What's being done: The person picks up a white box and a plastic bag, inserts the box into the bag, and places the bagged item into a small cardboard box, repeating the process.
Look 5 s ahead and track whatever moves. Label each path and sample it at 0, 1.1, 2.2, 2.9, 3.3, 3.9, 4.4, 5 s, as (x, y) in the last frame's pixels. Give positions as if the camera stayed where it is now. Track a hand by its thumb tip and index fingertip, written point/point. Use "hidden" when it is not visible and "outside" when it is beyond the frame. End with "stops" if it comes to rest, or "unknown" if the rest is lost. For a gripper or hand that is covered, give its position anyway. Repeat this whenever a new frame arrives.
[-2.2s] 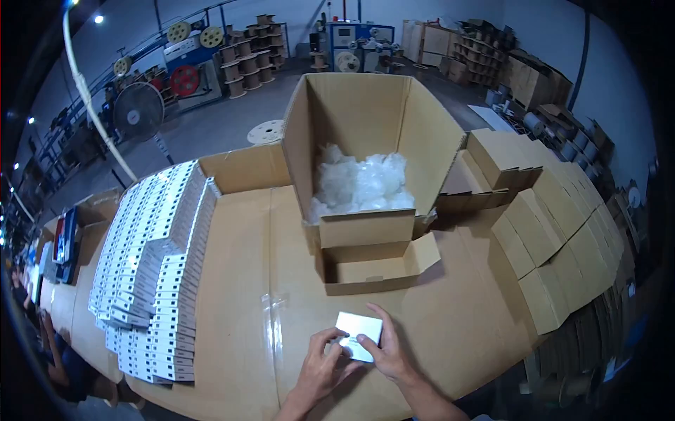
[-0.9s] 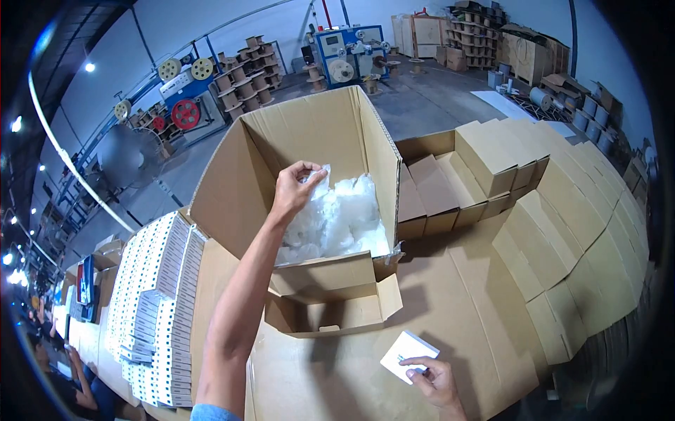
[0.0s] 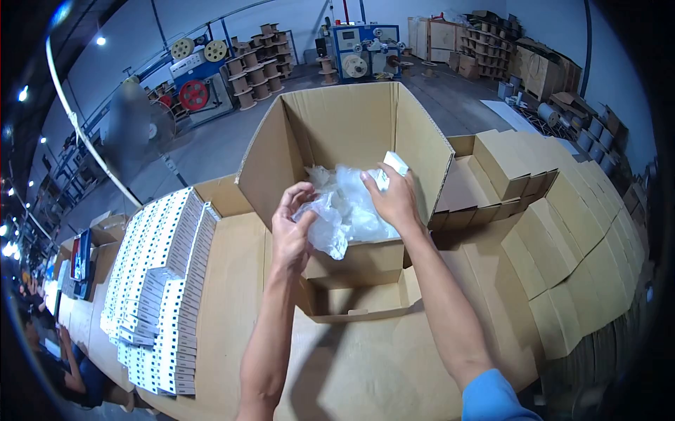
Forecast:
small white box: (391, 168) (397, 386) (399, 382) (371, 387) (367, 388) (357, 384) (361, 387) (359, 389)
clear plastic bag: (325, 227) (363, 405) (355, 392) (355, 398) (355, 406) (354, 390) stops
left hand: (321, 210)/(310, 186) (350, 366)/(347, 368) (368, 396)/(351, 369) (363, 401)/(351, 376) (352, 393)/(353, 381) (324, 376)/(337, 367) (331, 378)/(337, 364) (344, 379)/(351, 375)
right hand: (363, 176)/(380, 169) (378, 399)/(390, 393) (394, 400)/(392, 384) (390, 384)/(404, 370) (382, 379)/(389, 369) (384, 384)/(383, 379) (373, 389)/(376, 370) (384, 382)/(381, 379)

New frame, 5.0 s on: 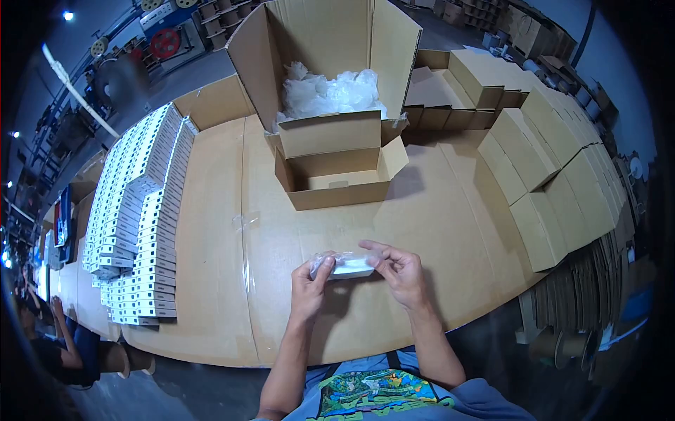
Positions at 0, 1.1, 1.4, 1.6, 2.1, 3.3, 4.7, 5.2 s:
small white box: (346, 267) (355, 256) (390, 150) (380, 155) (375, 162) (381, 160) stops
clear plastic bag: (344, 263) (349, 256) (390, 145) (377, 150) (374, 160) (381, 159) stops
small white box: hidden hidden hidden hidden hidden (257, 228) (410, 205) (354, 61)
clear plastic bag: hidden hidden hidden hidden hidden hidden (316, 75) (326, 65)
left hand: (329, 259)/(336, 257) (335, 269)/(334, 254) (285, 261)/(282, 245) (269, 264)/(267, 250) (153, 191)/(145, 181) (252, 256)/(245, 243) (312, 68)/(303, 68) (313, 60)/(309, 72)
right hand: (371, 259)/(368, 257) (369, 258)/(369, 242) (395, 174)/(405, 163) (389, 169)/(392, 157) (385, 169)/(388, 165) (312, 261)/(318, 228) (407, 237)/(399, 218) (335, 76)/(343, 74)

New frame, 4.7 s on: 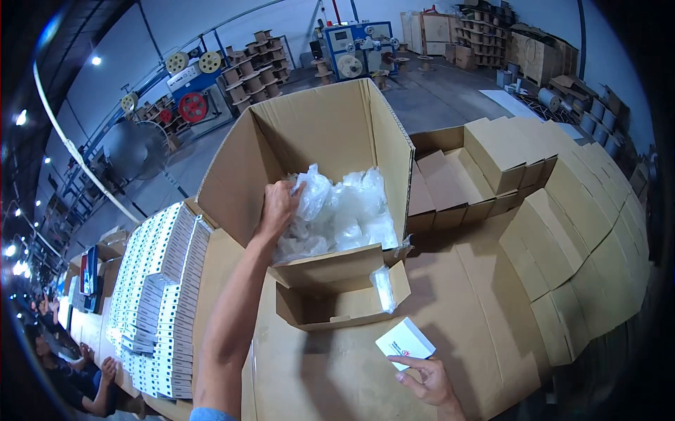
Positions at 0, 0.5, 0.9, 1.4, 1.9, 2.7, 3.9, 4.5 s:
small white box: (405, 344) (340, 192) (375, 202) (378, 346) (370, 373) (365, 386) (366, 397) (380, 386)
clear plastic bag: (311, 193) (311, 198) (335, 211) (336, 355) (346, 407) (326, 408) (333, 414) (337, 399)
left hand: (306, 186)/(298, 185) (296, 193)/(296, 204) (296, 198)/(282, 187) (309, 322)/(316, 331) (316, 381)/(325, 381) (302, 388)/(312, 386) (331, 390)/(330, 390) (342, 411)/(323, 384)
right hand: (398, 376)/(391, 359) (319, 216)/(330, 207) (355, 225)/(356, 229) (359, 378)/(370, 372) (372, 383)/(361, 384) (352, 402)/(347, 395) (349, 417)/(358, 411) (371, 408)/(369, 394)

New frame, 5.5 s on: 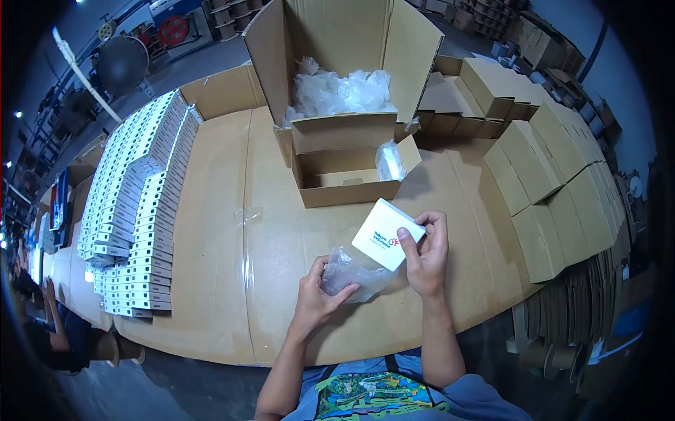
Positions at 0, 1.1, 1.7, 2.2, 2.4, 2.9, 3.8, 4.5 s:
small white box: (387, 234) (374, 234) (350, 244) (341, 252) (346, 260) (348, 269) stops
clear plastic bag: (355, 277) (356, 276) (349, 282) (343, 275) (344, 272) (348, 265) (347, 264) (344, 271)
left hand: (358, 286)/(340, 259) (356, 284)/(339, 262) (338, 272)/(332, 253) (310, 256)/(324, 247) (312, 258)/(320, 240) (323, 263)/(326, 240) (315, 258)/(329, 258) (334, 274)/(332, 263)
right hand: (402, 229)/(415, 220) (376, 219)/(382, 209) (357, 226)/(367, 218) (368, 259)/(371, 254) (371, 259)/(372, 254) (361, 270)/(361, 253) (357, 280)/(351, 263) (365, 275)/(364, 260)

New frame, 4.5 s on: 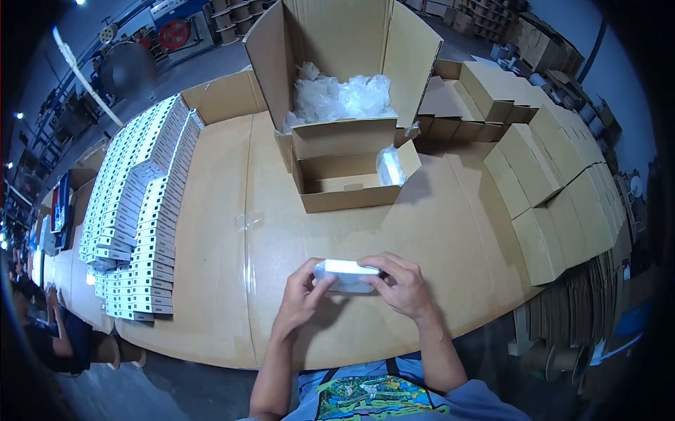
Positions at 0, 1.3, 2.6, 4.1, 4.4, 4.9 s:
small white box: (349, 275) (374, 174) (379, 168) stops
clear plastic bag: (345, 276) (373, 174) (378, 167) stops
small white box: hidden hidden (357, 250) (381, 255) (386, 251) (377, 255)
left hand: (335, 279)/(333, 267) (139, 171)/(134, 156) (337, 264)/(324, 247) (326, 227)/(325, 217) (345, 262)/(336, 238) (336, 240)/(336, 241)
right hand: (365, 279)/(365, 265) (391, 181)/(393, 176) (360, 248)/(359, 232) (366, 264)/(367, 261) (360, 274)/(368, 269) (358, 279)/(368, 274)

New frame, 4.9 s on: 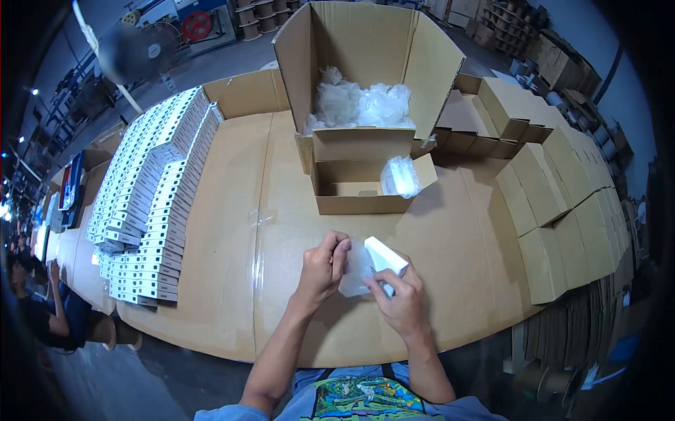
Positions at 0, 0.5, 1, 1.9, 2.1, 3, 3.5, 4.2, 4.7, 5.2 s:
small white box: (386, 261) (385, 283) (398, 275) (405, 266) (428, 245) (377, 256) (364, 264) (362, 267) (359, 276) (361, 275)
clear plastic bag: (355, 269) (351, 279) (375, 259) (360, 275) (360, 277) (360, 288) (359, 284) (354, 286) (358, 272) (357, 273)
left hand: (348, 243)/(348, 244) (346, 242)/(346, 255) (357, 273)/(345, 249) (373, 291)/(352, 262) (374, 293)/(353, 264) (373, 295)/(356, 264) (342, 266)/(354, 263) (330, 263)/(345, 258) (323, 264)/(335, 246) (339, 271)/(347, 262)
right hand: (366, 283)/(376, 279) (369, 294)/(378, 292) (379, 281)/(386, 282) (402, 281)/(396, 272) (438, 260)/(447, 236) (386, 252)/(397, 240) (381, 255)/(387, 244) (374, 287)/(376, 281) (378, 288)/(382, 271) (371, 281)/(370, 262)

